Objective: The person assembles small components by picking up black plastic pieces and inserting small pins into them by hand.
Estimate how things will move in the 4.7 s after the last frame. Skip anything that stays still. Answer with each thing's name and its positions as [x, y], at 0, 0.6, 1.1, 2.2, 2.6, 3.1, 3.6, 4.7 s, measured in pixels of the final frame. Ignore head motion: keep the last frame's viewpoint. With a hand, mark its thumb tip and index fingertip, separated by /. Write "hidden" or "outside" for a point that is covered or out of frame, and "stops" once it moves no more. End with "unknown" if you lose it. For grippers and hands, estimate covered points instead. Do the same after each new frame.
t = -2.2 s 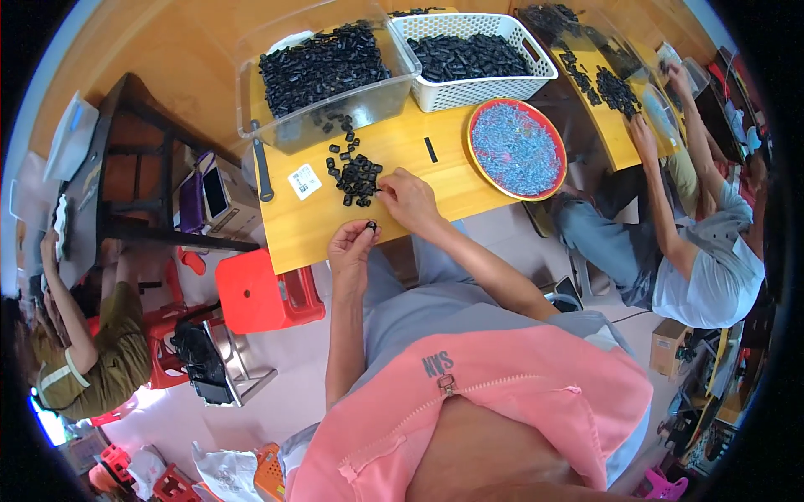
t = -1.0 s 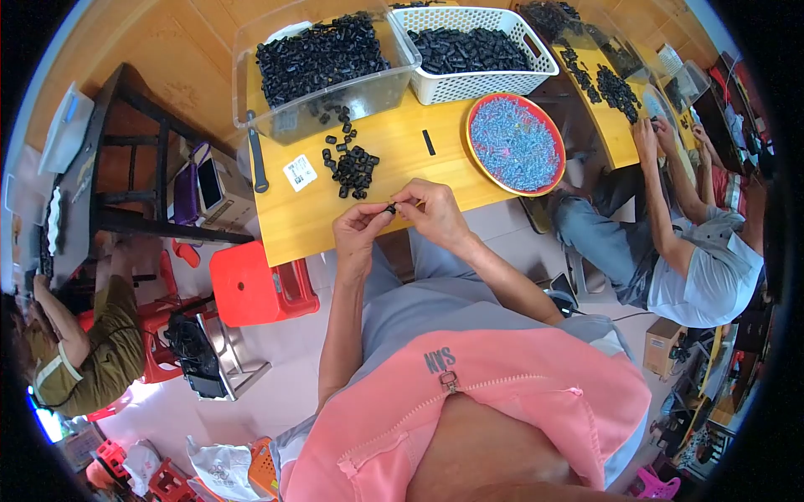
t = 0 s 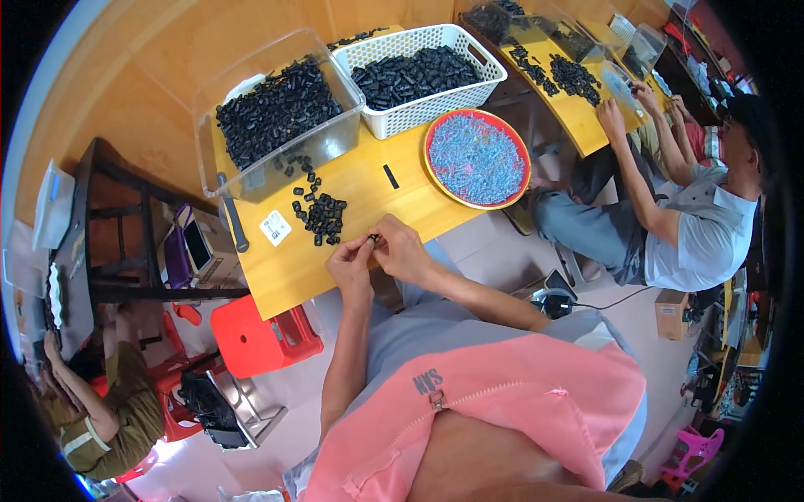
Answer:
left hand: [370, 241]/[366, 236] [361, 240]/[358, 237] [363, 235]/[361, 233] [363, 238]/[363, 237] [363, 240]/[363, 236] [332, 228]/[333, 224] [315, 177]/[308, 179] [363, 206]/[358, 199]
right hand: [377, 245]/[375, 234] [370, 243]/[368, 237] [375, 240]/[366, 224] [464, 148]/[462, 141] [453, 162]/[452, 153] [459, 165]/[459, 158] [467, 157]/[466, 155] [404, 183]/[402, 181]

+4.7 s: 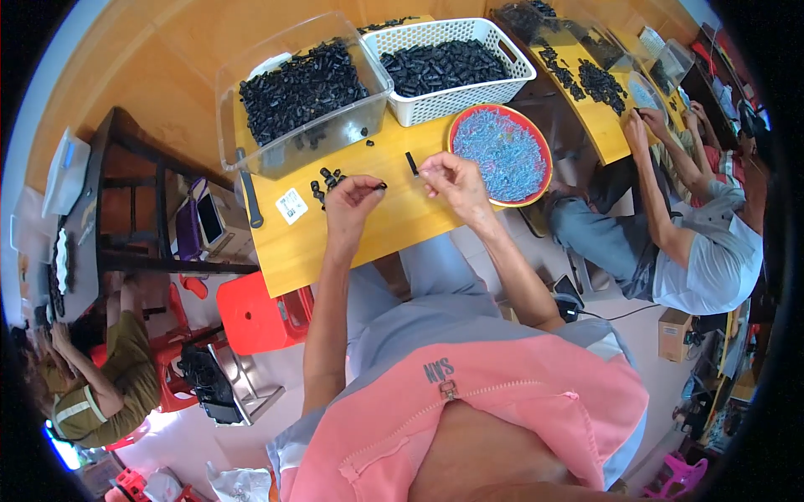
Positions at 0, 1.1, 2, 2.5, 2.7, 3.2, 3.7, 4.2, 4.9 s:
small black plastic piece: [381, 186] [381, 224] [374, 225] [377, 220] [377, 220] [383, 221] [390, 217] [386, 224] hidden
left hand: [382, 192]/[377, 184] [380, 230]/[377, 224] [371, 229]/[369, 222] [372, 227]/[370, 218] [375, 228]/[371, 219] [381, 228]/[379, 220] [387, 220]/[386, 217] stops
right hand: [425, 172]/[423, 170] [379, 164]/[382, 161] [395, 185]/[389, 176] [390, 216]/[381, 208] [388, 218]/[379, 212] [390, 219]/[388, 217] [399, 215]/[395, 209] [392, 231]/[389, 219] [422, 87]/[421, 72]

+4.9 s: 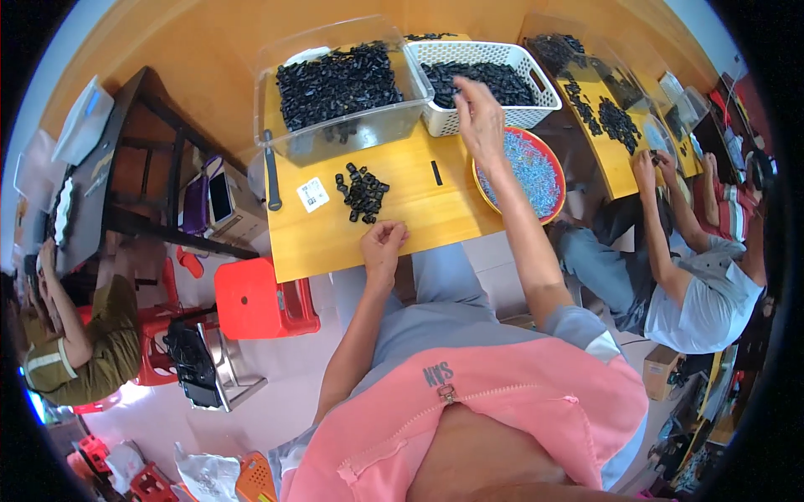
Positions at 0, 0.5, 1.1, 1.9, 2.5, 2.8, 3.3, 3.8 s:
small black plastic piece: hidden [367, 178] [404, 222] stops
pinch of small pins: hidden hidden hidden [491, 186] [479, 169] [433, 181] stops
right hand: [456, 100]/[457, 86] [373, 182]/[371, 174] [412, 225]/[405, 217] [493, 187]/[491, 180] [479, 170]/[474, 166] [440, 187]/[435, 177] [448, 182]/[443, 175] [434, 169]/[432, 167]

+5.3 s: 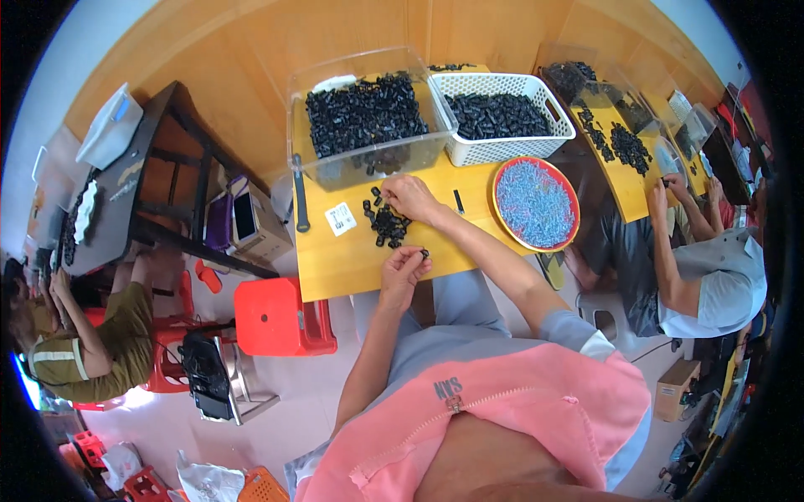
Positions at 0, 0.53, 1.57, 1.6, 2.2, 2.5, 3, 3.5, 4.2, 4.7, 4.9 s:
small black plastic piece: [425, 254] [409, 243] [429, 248] [429, 248] [436, 249] [434, 249] [472, 161] hidden hidden hidden hidden
small black plastic piece: hidden [421, 229] [431, 247] [432, 247] [438, 250] [437, 249] [472, 161] hidden hidden hidden hidden
small black plastic piece: hidden hidden hidden hidden hidden hidden hidden [418, 210] [428, 227] [424, 253] [425, 254]
left hand: [418, 255]/[419, 249] [404, 247]/[403, 238] [426, 251]/[424, 246] [427, 251]/[425, 246] [431, 251]/[429, 249] [430, 250]/[429, 247] [423, 246]/[425, 248] [426, 249]/[426, 249] [420, 245]/[418, 239] [423, 252]/[422, 247] [423, 252]/[422, 248]
right hand: [393, 194]/[389, 195] [425, 227]/[419, 223] [438, 245]/[436, 242] [439, 245]/[436, 243] [436, 258]/[437, 244] [438, 254]/[438, 242] [473, 171]/[477, 153] [423, 214]/[422, 207] [431, 235]/[433, 225] [464, 226]/[464, 219] [466, 215]/[464, 209]

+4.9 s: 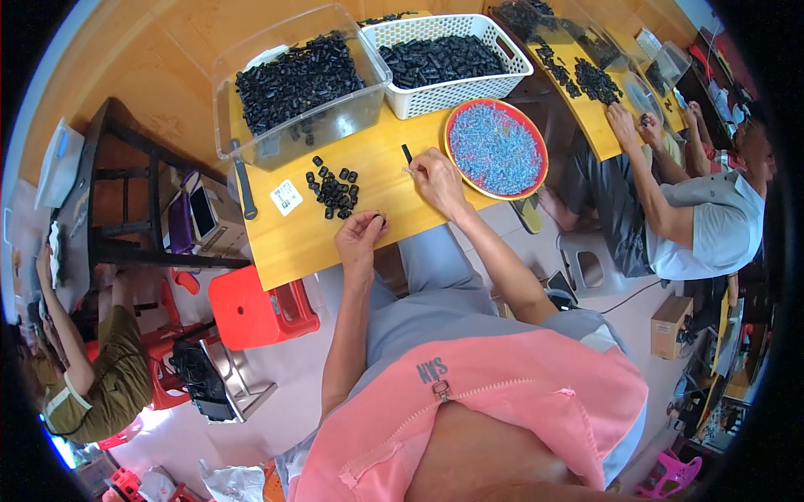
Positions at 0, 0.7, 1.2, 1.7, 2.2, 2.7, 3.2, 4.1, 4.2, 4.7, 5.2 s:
small black plastic piece: [381, 220] [383, 222] [384, 223] [383, 222] [383, 222] [382, 222] hidden hidden hidden [374, 200] [386, 191]
left hand: [379, 218]/[377, 214] [379, 219]/[378, 214] [380, 219]/[378, 215] [380, 219]/[378, 215] [379, 220]/[379, 216] [379, 219]/[377, 215] [387, 206]/[392, 201] [393, 206]/[396, 208] [393, 205]/[394, 207] [390, 192]/[388, 194] [392, 193]/[387, 182]
right hand: [421, 171]/[418, 165] [407, 174]/[405, 170] [417, 179]/[414, 174] [421, 180]/[420, 170] [423, 180]/[424, 176] [421, 191]/[420, 185] [402, 203]/[402, 192] [402, 205]/[406, 198] [400, 206]/[403, 202] [421, 194]/[423, 188] [433, 193]/[433, 194]

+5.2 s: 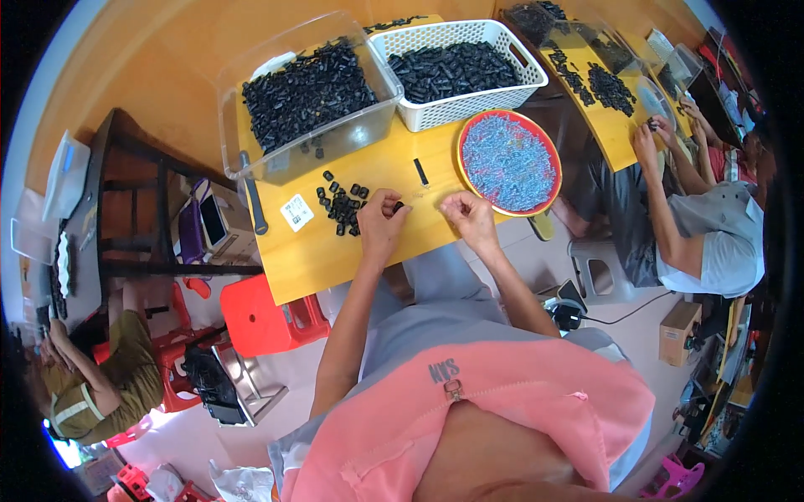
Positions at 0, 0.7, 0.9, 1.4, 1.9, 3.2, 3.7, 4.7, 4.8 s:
small black plastic piece: [397, 206] [405, 228] [403, 235] [377, 248] [368, 251] [384, 241] [399, 237] [390, 243] [390, 241]
small black plastic piece: hidden hidden hidden hidden [368, 221] [387, 239] [401, 235] hidden hidden
left hand: [403, 207]/[399, 196] [411, 231]/[406, 223] [409, 238]/[403, 231] [381, 253]/[374, 246] [373, 255]/[364, 249] [385, 247]/[380, 238] [401, 244]/[400, 238] [395, 243]/[393, 243] [394, 242]/[392, 243]
right hand: [444, 207]/[445, 208] [415, 227]/[419, 222] [411, 235]/[417, 232] [391, 228]/[390, 223] [374, 223]/[371, 214] [392, 235]/[388, 232] [404, 233]/[404, 234] [399, 252]/[394, 240] [398, 250]/[396, 240]

